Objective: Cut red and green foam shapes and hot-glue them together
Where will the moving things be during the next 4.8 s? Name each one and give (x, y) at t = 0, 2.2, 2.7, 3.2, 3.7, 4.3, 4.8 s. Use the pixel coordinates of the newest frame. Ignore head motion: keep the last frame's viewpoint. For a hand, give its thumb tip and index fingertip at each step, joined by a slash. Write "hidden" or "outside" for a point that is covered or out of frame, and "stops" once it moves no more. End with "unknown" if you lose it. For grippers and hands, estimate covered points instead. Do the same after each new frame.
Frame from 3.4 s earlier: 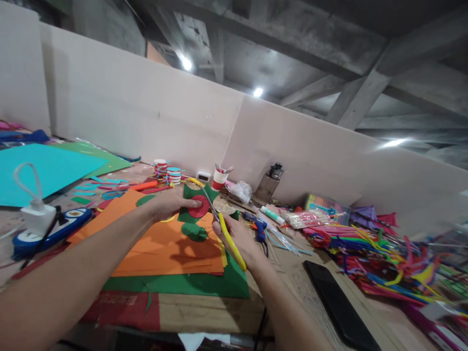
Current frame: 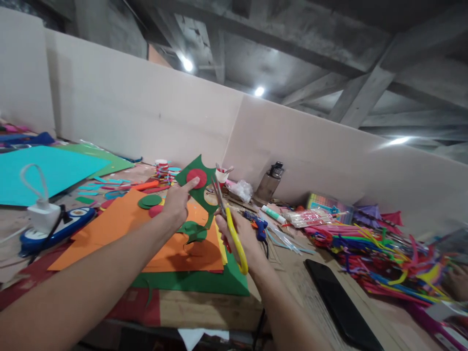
yellow-handled scissors: (228, 217) hidden hidden (233, 215) (232, 215) (231, 218) (255, 206)
red foam circle: (197, 178) (210, 189) (212, 190) (210, 189) (209, 190) (201, 185) (219, 212)
dark green foam piece: (198, 179) (209, 185) (211, 185) (209, 184) (209, 184) (203, 182) (225, 208)
left hand: (203, 179)/(195, 181) (214, 188)/(210, 187) (217, 189)/(212, 186) (215, 189)/(211, 186) (213, 190)/(211, 186) (205, 183)/(202, 181) (222, 215)/(225, 210)

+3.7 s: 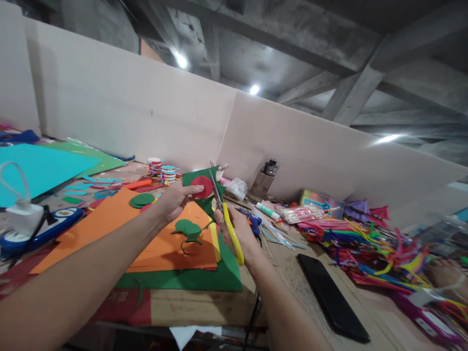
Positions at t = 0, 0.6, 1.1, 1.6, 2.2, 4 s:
yellow-handled scissors: (225, 212) (224, 215) (247, 202) (251, 203) (220, 216) hidden
red foam circle: (202, 187) (193, 182) (212, 209) (221, 209) (185, 178) (201, 189)
dark green foam piece: (202, 181) (195, 179) (217, 205) (225, 203) (188, 175) (203, 183)
left hand: (205, 187)/(203, 183) (197, 181)/(195, 178) (215, 212)/(218, 207) (226, 208)/(224, 208) (192, 172)/(187, 175) (210, 182)/(204, 186)
right hand: (213, 213)/(218, 221) (213, 217)/(218, 222) (223, 206)/(234, 196) (229, 205)/(240, 199) (208, 219)/(213, 224) unknown

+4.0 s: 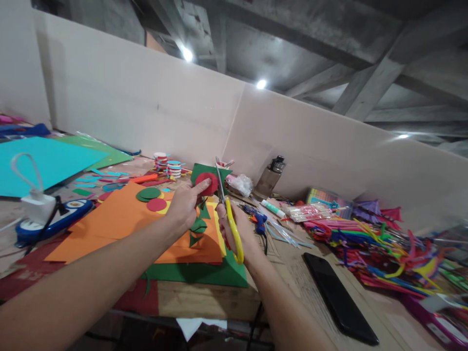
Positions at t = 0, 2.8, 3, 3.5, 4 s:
left hand: (217, 178)/(210, 181) (219, 185)/(216, 185) (218, 186)/(215, 185) (211, 186)/(209, 185) (207, 187)/(208, 187)

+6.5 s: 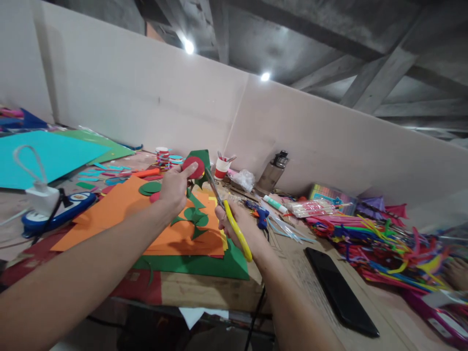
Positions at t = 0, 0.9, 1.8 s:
red foam circle: (193, 168) (209, 182) (210, 181)
dark green foam piece: (199, 163) (216, 175) (217, 174)
left hand: (201, 163)/(197, 164) (218, 176)/(214, 179) (219, 176)/(215, 179)

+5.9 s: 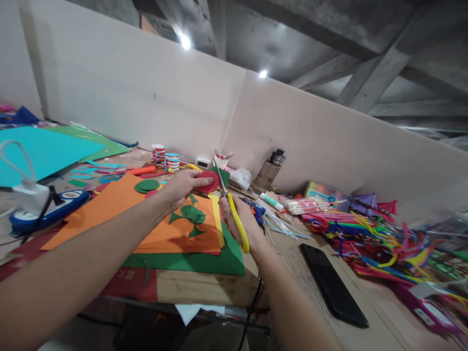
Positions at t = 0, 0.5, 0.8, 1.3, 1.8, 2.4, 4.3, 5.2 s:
yellow-handled scissors: (230, 200) (228, 201) (228, 202) (239, 196) (245, 195) (233, 198) (227, 200) (228, 200)
red foam circle: (208, 181) (206, 181) (192, 166) (214, 203) (220, 201) (199, 175) (206, 180) (206, 181)
dark green foam piece: (217, 176) (216, 178) (199, 163) (223, 205) (226, 208) (209, 175) (219, 179) (218, 179)
left hand: (218, 179)/(215, 180) (217, 180)/(214, 181) (199, 163)/(197, 164) (220, 207)/(214, 208) (227, 199)/(225, 200) (207, 170)/(205, 172) (214, 174)/(212, 175) (214, 175)/(211, 175)
right hand: (218, 202)/(222, 209) (217, 201)/(218, 207) (215, 207)/(219, 208) (220, 206)/(228, 192) (226, 200)/(234, 193) (219, 201)/(221, 201) (216, 201)/(216, 207) (218, 198)/(220, 210)

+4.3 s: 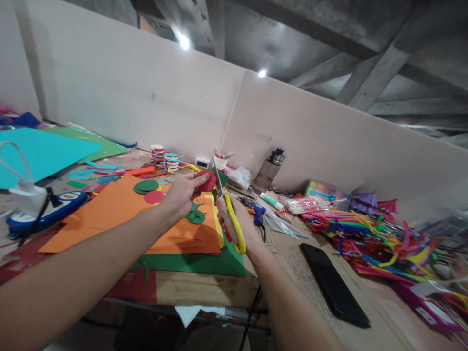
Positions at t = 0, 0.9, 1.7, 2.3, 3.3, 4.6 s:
red foam circle: (205, 180) (205, 181) (206, 181) (205, 181) (205, 182) (195, 184)
left hand: (214, 174)/(211, 175) (213, 175)/(210, 175) (214, 176)/(212, 177) (215, 177)/(212, 177) (217, 178)/(213, 179) (203, 183)/(201, 183)
right hand: (215, 201)/(215, 207) (217, 199)/(219, 210) (218, 201)/(221, 211) (217, 204)/(222, 212) (218, 201)/(220, 210) (210, 210)/(220, 216)

